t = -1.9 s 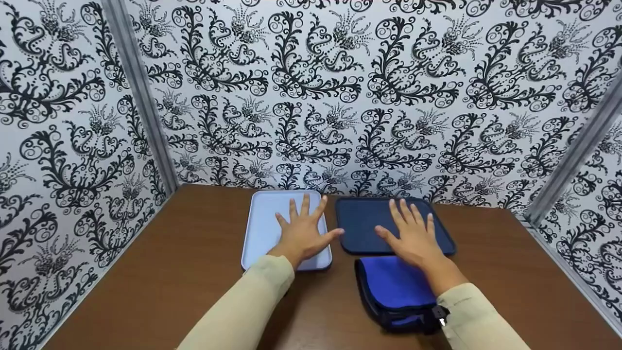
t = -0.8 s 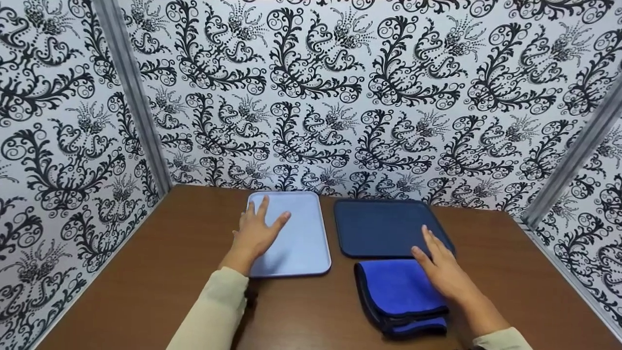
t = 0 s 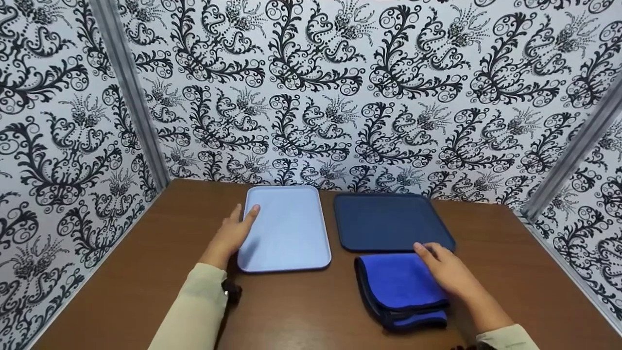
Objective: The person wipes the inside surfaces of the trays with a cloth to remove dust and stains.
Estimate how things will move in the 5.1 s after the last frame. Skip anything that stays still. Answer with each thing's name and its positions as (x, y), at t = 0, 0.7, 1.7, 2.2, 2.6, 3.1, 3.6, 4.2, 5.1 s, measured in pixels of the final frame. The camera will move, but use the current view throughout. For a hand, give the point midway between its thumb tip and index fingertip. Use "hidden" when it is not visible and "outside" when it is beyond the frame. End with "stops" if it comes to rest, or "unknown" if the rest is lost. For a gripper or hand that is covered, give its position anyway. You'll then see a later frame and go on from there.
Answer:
light blue tray: (285, 227) (285, 227) (285, 227) (284, 226) (287, 226) (290, 223) (296, 220) (308, 220) (325, 227)
blue cloth with black trim: (400, 289) (400, 290) (400, 290) (400, 288) (400, 287) (396, 288) (395, 286) (406, 273) (395, 226)
left hand: (249, 208) (247, 235) (244, 242) (244, 243) (248, 242) (251, 235) (258, 231) (269, 237) (286, 241)
right hand: (420, 248) (419, 271) (422, 280) (419, 277) (416, 268) (411, 266) (408, 266) (418, 252) (404, 216)

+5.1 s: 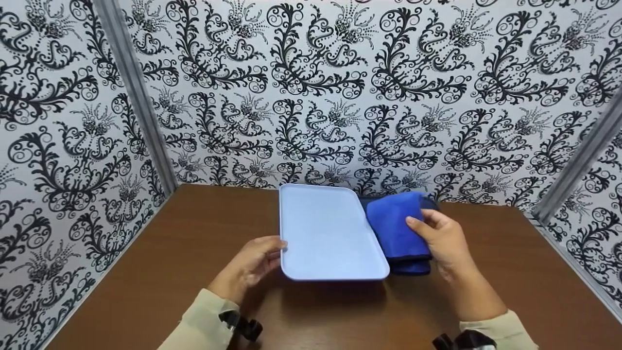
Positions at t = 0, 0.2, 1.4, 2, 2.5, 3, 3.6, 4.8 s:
blue cloth with black trim: (398, 229) (384, 232) (362, 240) (353, 242) (345, 242) (335, 244) (325, 241) (338, 230)
left hand: (289, 245) (292, 246) (295, 245) (298, 247) stops
right hand: (408, 220) (386, 228) (357, 263) (348, 269) (342, 271) (336, 272) (327, 266) (351, 250)

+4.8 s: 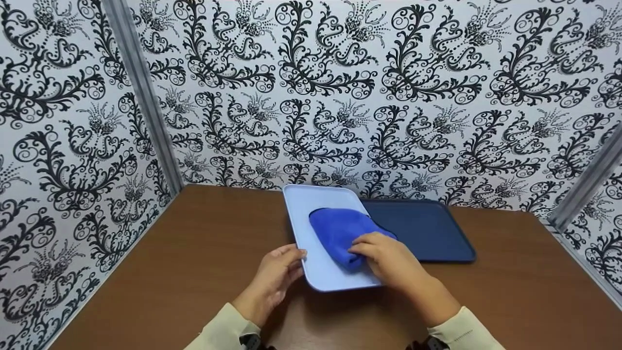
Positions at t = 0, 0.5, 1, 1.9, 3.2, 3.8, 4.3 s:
blue cloth with black trim: (346, 234) (351, 230) (360, 228) (360, 229) (334, 237) (332, 233) (337, 226)
right hand: (359, 255) (365, 251) (373, 248) (360, 250) (337, 262) (337, 259) (341, 251)

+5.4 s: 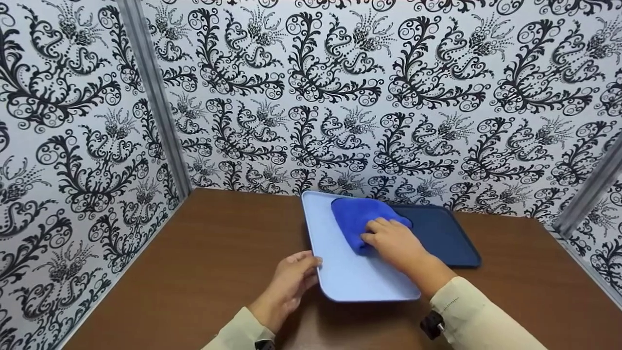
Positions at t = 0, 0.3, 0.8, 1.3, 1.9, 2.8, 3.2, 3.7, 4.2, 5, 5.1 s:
light blue tray: (355, 245) (355, 245) (356, 246) (356, 247) (357, 249) (354, 247) (356, 248) (357, 248) (359, 250) (365, 255) (365, 255)
blue cloth with black trim: (365, 220) (372, 217) (375, 217) (366, 215) (358, 213) (333, 206) (331, 209) (346, 208) (365, 206) stops
right hand: (368, 242) (373, 239) (378, 239) (367, 236) (359, 237) (330, 229) (332, 231) (348, 229) (366, 226) (363, 224) (359, 223)

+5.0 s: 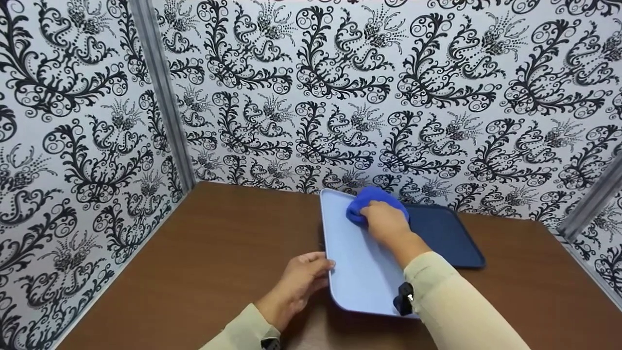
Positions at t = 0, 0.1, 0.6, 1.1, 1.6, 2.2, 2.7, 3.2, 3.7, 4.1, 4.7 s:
light blue tray: (369, 253) (369, 253) (368, 252) (366, 250) (364, 247) (365, 246) (365, 246) (364, 246) (362, 246) (360, 246) (357, 243)
blue cloth with black trim: (375, 204) (372, 203) (355, 199) (341, 202) (341, 216) (359, 221) (368, 227) (365, 228) (355, 229) (346, 232) (344, 236)
right hand: (367, 222) (364, 221) (350, 218) (339, 223) (345, 239) (373, 243) (382, 248) (368, 251) (355, 254) (351, 259) (359, 262)

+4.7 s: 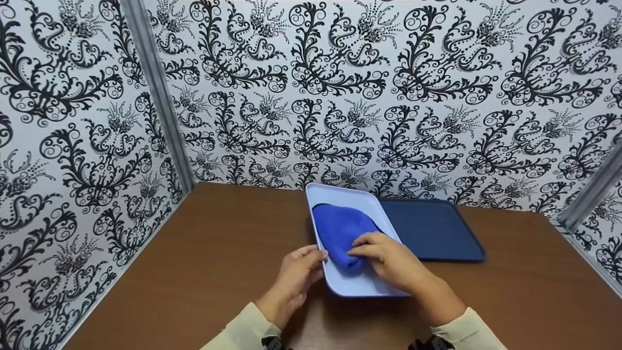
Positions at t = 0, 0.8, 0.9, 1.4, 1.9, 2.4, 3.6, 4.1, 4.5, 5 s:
light blue tray: (357, 239) (351, 236) (351, 236) (351, 236) (351, 236) (351, 236) (345, 234) (341, 232) stops
blue cloth with black trim: (343, 232) (356, 230) (357, 230) (356, 231) (352, 233) (343, 237) (349, 236) (355, 233) (353, 236) (346, 242)
left hand: (330, 253) (326, 251) (326, 251) (325, 250) (325, 250) (326, 250) (323, 248) stops
right hand: (359, 258) (375, 252) (374, 252) (366, 256) (356, 258) (351, 263) (368, 259) (368, 256) (361, 259) (352, 265)

